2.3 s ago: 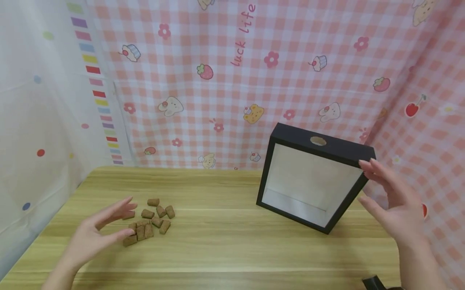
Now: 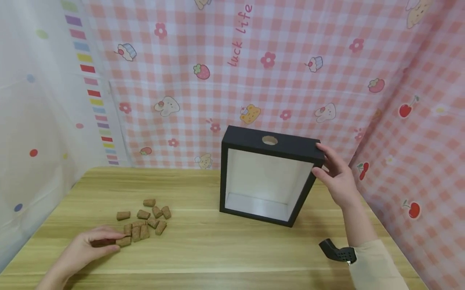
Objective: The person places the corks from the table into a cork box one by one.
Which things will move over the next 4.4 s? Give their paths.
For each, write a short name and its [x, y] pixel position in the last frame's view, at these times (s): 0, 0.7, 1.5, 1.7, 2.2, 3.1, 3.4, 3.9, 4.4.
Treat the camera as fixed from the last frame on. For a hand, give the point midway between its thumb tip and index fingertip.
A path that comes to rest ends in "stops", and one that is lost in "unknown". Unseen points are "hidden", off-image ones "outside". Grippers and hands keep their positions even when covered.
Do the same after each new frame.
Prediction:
black cork box with clear front: [270, 176] [234, 177] stops
brown cork: [124, 242] [123, 240] [139, 202] [149, 191] [176, 163] [229, 134] [231, 138] [234, 203] [234, 203]
left hand: [126, 237] [125, 236] [140, 199] [147, 190] [173, 163] [228, 131] [232, 133] [236, 137] [222, 139]
right hand: [310, 155] [276, 152] stops

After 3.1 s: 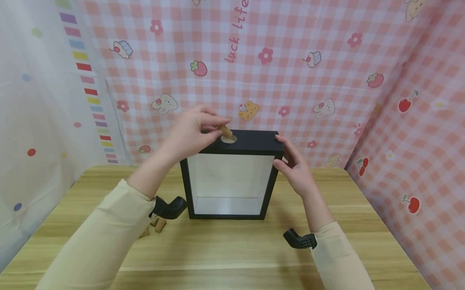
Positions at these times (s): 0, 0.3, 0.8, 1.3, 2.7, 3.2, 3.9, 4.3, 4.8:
brown cork: [226, 131] [228, 135] [233, 200] stops
left hand: [225, 128] [229, 130] [233, 134] [219, 136] [137, 184] [127, 197] [127, 209] stops

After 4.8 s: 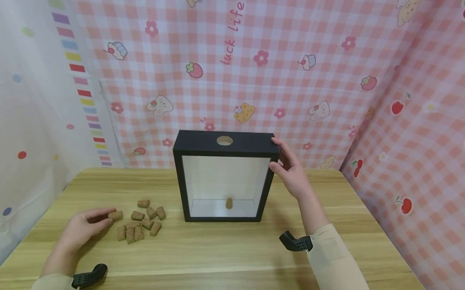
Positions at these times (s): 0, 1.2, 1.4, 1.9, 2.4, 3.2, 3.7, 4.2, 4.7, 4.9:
brown cork: [116, 215] [136, 179] [141, 171] [161, 145] [197, 134] [224, 135] [214, 208] stops
left hand: [120, 212] [137, 176] [141, 169] [159, 145] [194, 131] [225, 131] [228, 134] [224, 137] [202, 140] [190, 142]

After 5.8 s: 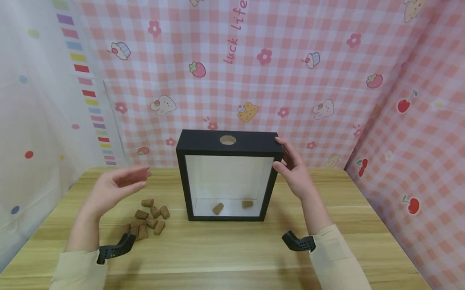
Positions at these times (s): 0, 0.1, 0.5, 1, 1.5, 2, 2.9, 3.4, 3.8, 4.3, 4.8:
brown cork: [126, 230] [126, 230] [126, 230] [126, 230] [126, 230] [123, 230] [119, 233] [121, 225] [126, 209] [133, 185] [151, 158]
left hand: [150, 174] [148, 180] [139, 202] [133, 220] [134, 225] [130, 225] [127, 228] [125, 219] [130, 204] [136, 182] [152, 157]

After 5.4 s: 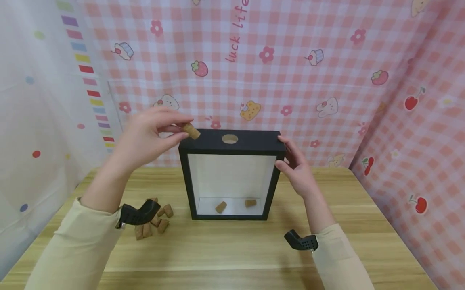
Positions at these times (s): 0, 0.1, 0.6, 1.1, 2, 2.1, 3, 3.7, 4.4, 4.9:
brown cork: [191, 130] [198, 129] [228, 134] [213, 201] stops
left hand: [191, 129] [198, 127] [227, 131] [231, 134] [199, 140] [191, 140] [154, 178] [147, 203] [149, 208] [145, 206]

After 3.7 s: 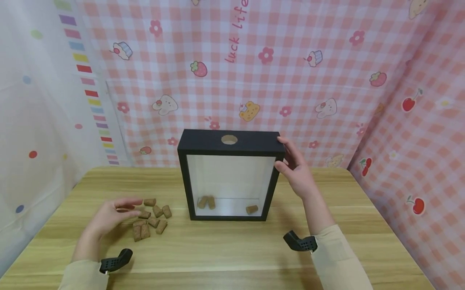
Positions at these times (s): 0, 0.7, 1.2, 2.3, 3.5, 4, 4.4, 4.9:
brown cork: [145, 214] [144, 214] [141, 213] [144, 183] [190, 131] [215, 132] [228, 132] [249, 201]
left hand: [145, 203] [147, 209] [144, 207] [144, 180] [188, 128] [214, 128] [228, 127] [234, 133]

